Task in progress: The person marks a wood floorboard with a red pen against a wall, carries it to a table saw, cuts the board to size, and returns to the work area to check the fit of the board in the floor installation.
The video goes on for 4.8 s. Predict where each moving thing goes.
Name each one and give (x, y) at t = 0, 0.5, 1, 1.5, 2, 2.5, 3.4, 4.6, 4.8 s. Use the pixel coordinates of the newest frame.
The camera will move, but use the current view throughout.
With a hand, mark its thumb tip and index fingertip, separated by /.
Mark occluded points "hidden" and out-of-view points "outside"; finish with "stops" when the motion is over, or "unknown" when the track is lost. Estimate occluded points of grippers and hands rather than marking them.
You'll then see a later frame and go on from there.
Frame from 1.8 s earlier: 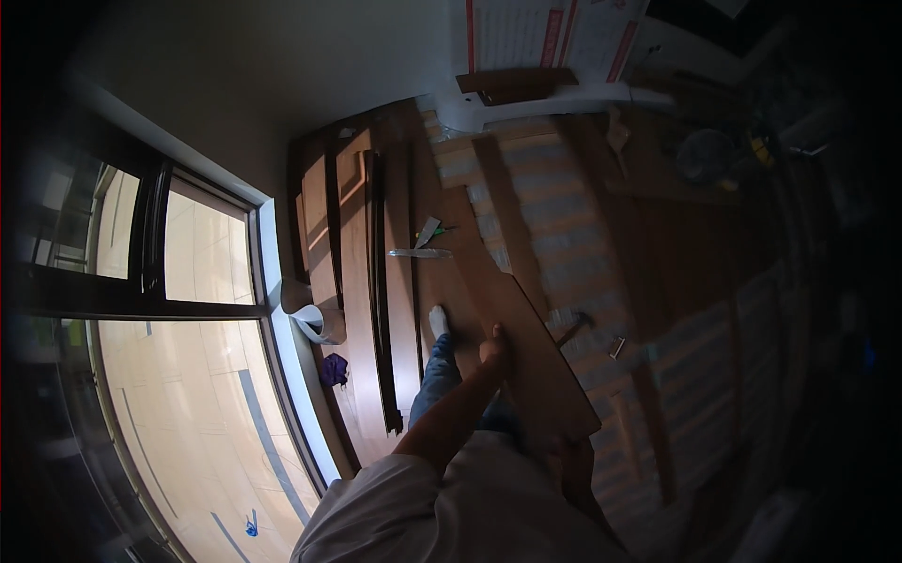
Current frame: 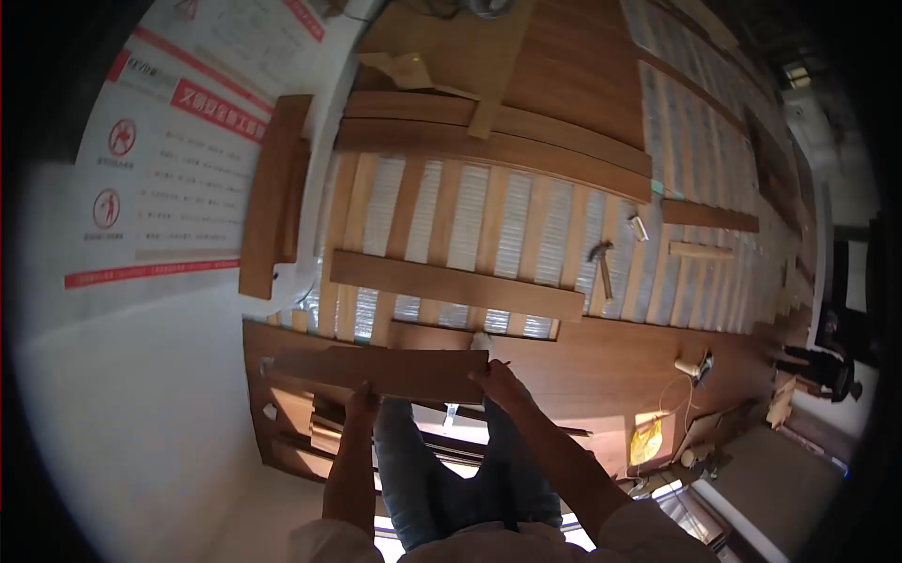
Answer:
notched wood floorboard: (374, 370) (325, 350) (318, 342) (319, 336) (315, 337) (316, 333) (319, 340) stops
red pen: (502, 365) (423, 340) (409, 336) (405, 331) (408, 333) (407, 331) (416, 336) hidden hidden
metal try square: hidden (276, 375) (276, 375) (276, 375) (276, 375) (276, 375) (271, 387) (502, 246) (549, 229)
left hand: (363, 378)/(372, 376) (340, 356)/(343, 355) (329, 343)/(332, 343) (328, 337)/(336, 341) (324, 338)/(334, 349) (327, 333)/(336, 344) (268, 382)/(276, 385) (352, 338)/(348, 334) (329, 345)/(324, 343)
right hand: (469, 375)/(486, 371) (414, 349)/(419, 342) (396, 344)/(405, 335) (397, 339)/(404, 331) (396, 339)/(406, 330) (398, 337)/(407, 330) (409, 339)/(411, 336) (510, 233)/(510, 235) (561, 220)/(554, 215)

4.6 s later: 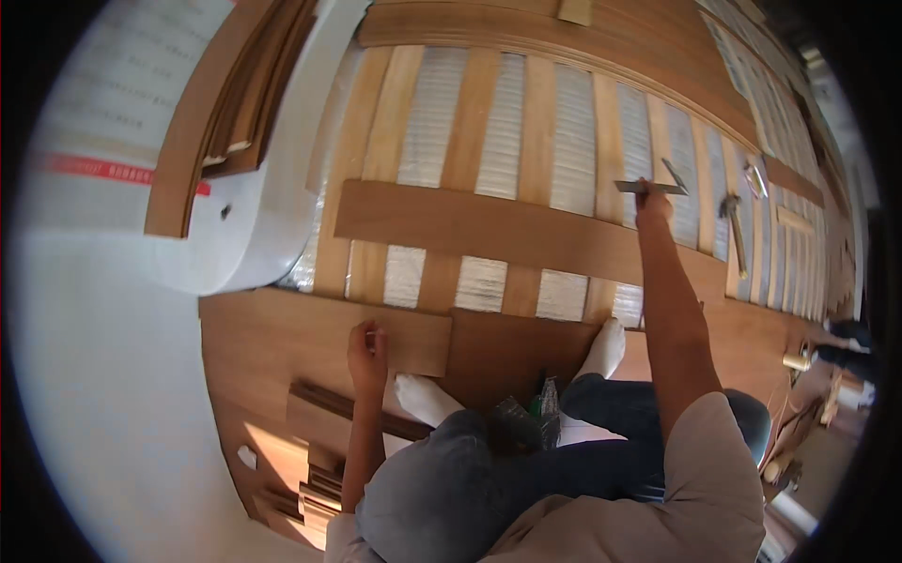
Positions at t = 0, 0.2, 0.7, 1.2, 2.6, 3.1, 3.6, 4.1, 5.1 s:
notched wood floorboard: (321, 331) (321, 331) (336, 315) (318, 319) (330, 324) (333, 327) (337, 326) (336, 325) (300, 313)
red pen: hidden hidden (543, 206) (432, 298) (503, 294) (488, 302) (482, 302) (484, 301) (387, 243)
metal try square: (657, 186) (700, 178) (664, 172) stops
left hand: (381, 332)/(374, 324) (336, 342)/(327, 337) (287, 334)/(273, 335) (293, 332)/(278, 331) (291, 332)/(276, 330) (286, 334)/(272, 330) (283, 335)/(268, 331) (285, 335)/(270, 334) (298, 333)/(279, 331)
right hand: (650, 177)/(649, 181) (705, 173)/(695, 166) (522, 212)/(518, 206) (414, 312)/(417, 294) (490, 296)/(487, 290) (465, 331)/(469, 306) (460, 333)/(462, 314) (465, 332)/(464, 313) (384, 241)/(384, 240)

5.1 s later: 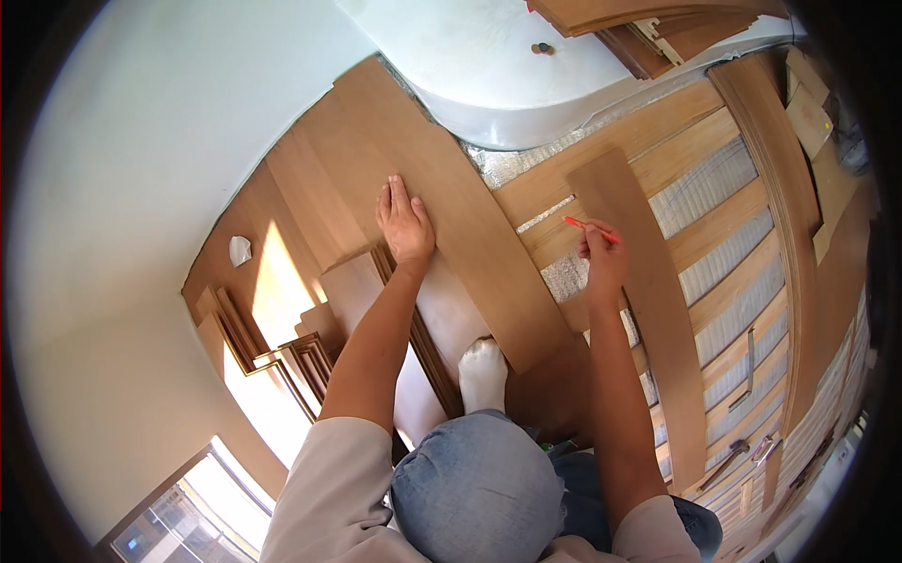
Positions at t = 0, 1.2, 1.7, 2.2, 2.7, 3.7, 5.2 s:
red pen: (592, 229) (436, 130) (433, 124) (430, 120) (438, 119) (439, 123) (429, 119)
right hand: (594, 227)/(590, 223) (439, 125)/(443, 119) (444, 109)/(451, 111) (433, 101)/(437, 105) stops

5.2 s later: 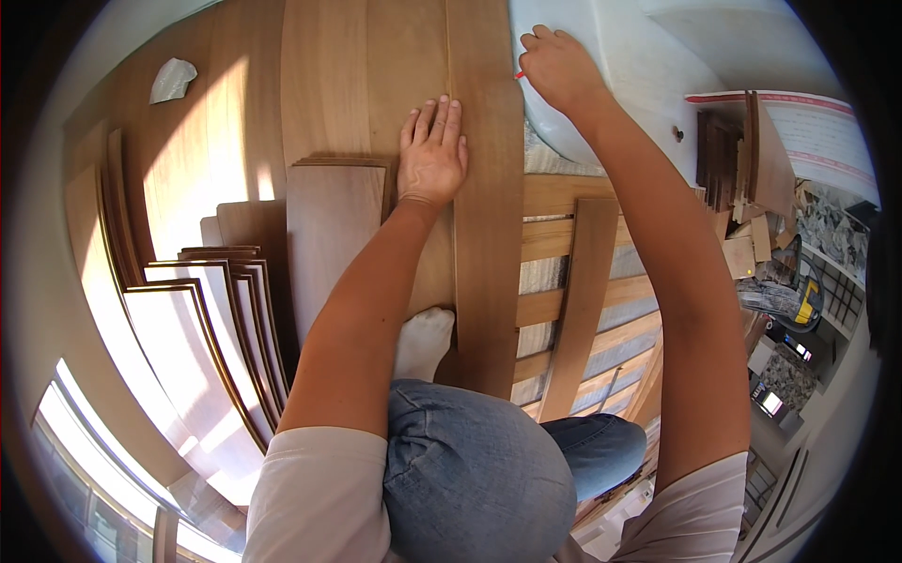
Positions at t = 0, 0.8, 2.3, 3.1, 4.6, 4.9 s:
red pen: (520, 75) hidden (531, 297) (522, 118) (523, 106) (529, 110)
left hand: (460, 135)/(455, 102) (460, 136)/(457, 102) (436, 129)/(430, 93) (443, 142)/(435, 106) (440, 139)/(434, 102) (445, 143)/(441, 106)
right hand: (538, 65)/(541, 70) (537, 94)/(541, 97) (529, 306)/(532, 290) (520, 112)/(523, 112) (514, 98)/(511, 105) (520, 95)/(510, 103)

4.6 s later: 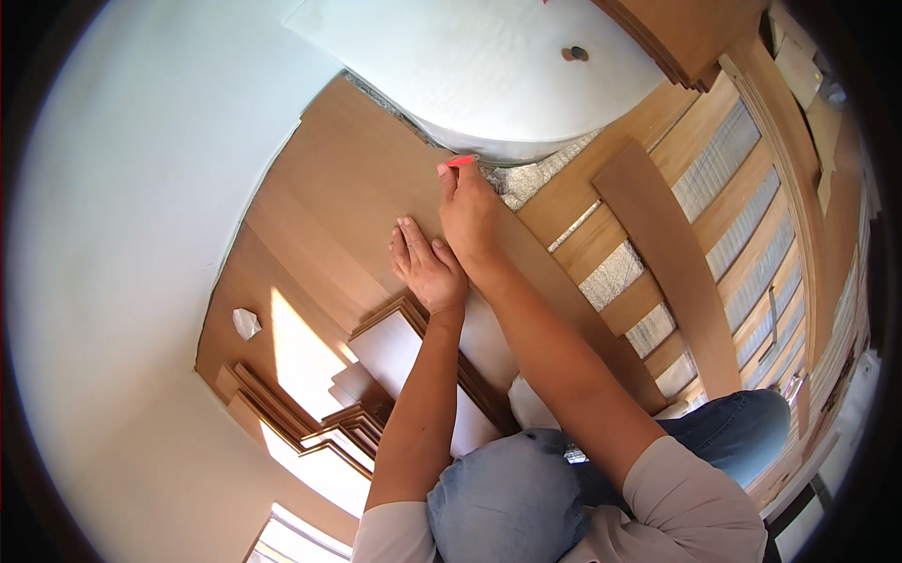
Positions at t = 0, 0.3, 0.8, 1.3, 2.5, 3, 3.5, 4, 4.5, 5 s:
notched wood floorboard: (440, 211) (440, 211) (440, 211) (440, 211) (470, 241) (502, 279) (477, 252) (469, 254) (477, 273) (570, 394)
red pen: (459, 162) (471, 155) (470, 152) (468, 152) (539, 272) (559, 295) (559, 286) (564, 293) (563, 300) (651, 323)
left hand: (433, 240)/(404, 220) (439, 241)/(410, 219) (438, 241)/(410, 218) (439, 240)/(411, 218) (417, 234)/(390, 214) (406, 219)/(376, 199) (395, 218)/(371, 200) (427, 241)/(432, 244) (406, 248)/(410, 232) (445, 430)/(459, 394)
right hand: (444, 167)/(452, 169) (449, 156)/(455, 163) (446, 151)/(448, 159) (447, 149)/(450, 164) (546, 287)/(551, 281) (566, 309)/(569, 304) (557, 292)/(566, 296) (562, 298)/(573, 300) (562, 313)/(570, 312) (653, 332)/(652, 321)

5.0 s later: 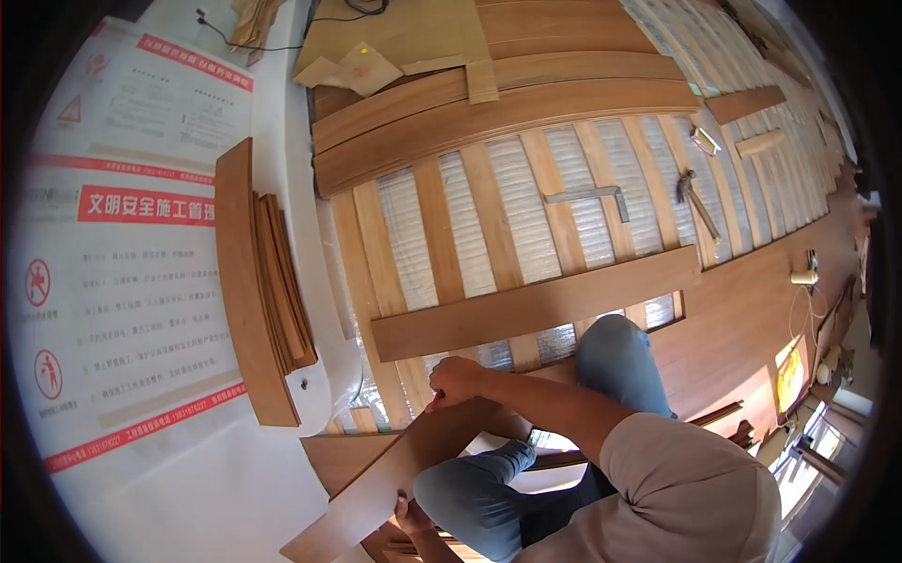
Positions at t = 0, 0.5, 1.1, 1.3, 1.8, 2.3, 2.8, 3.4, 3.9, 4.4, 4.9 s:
notched wood floorboard: (395, 472) (359, 476) (751, 205) (748, 231) (817, 237) (844, 209) (850, 177) (853, 191) (856, 183) hidden hidden
red pen: (434, 401) (630, 339) (781, 456) (788, 463) (814, 429) (829, 406) (851, 338) (867, 318) hidden hidden hidden
left hand: (399, 502)/(400, 488) (348, 516)/(340, 495) (793, 193)/(752, 173) (784, 194)/(744, 211) (829, 236)/(821, 267) (853, 203)/(852, 224) unknown
right hand: (430, 410)/(445, 391) (635, 362)/(643, 361) (778, 462)/(765, 471) (789, 463)/(775, 478) (799, 467)/(797, 476) (828, 391)/(826, 393) (852, 337)/(849, 341) (868, 313)/(866, 316) unknown

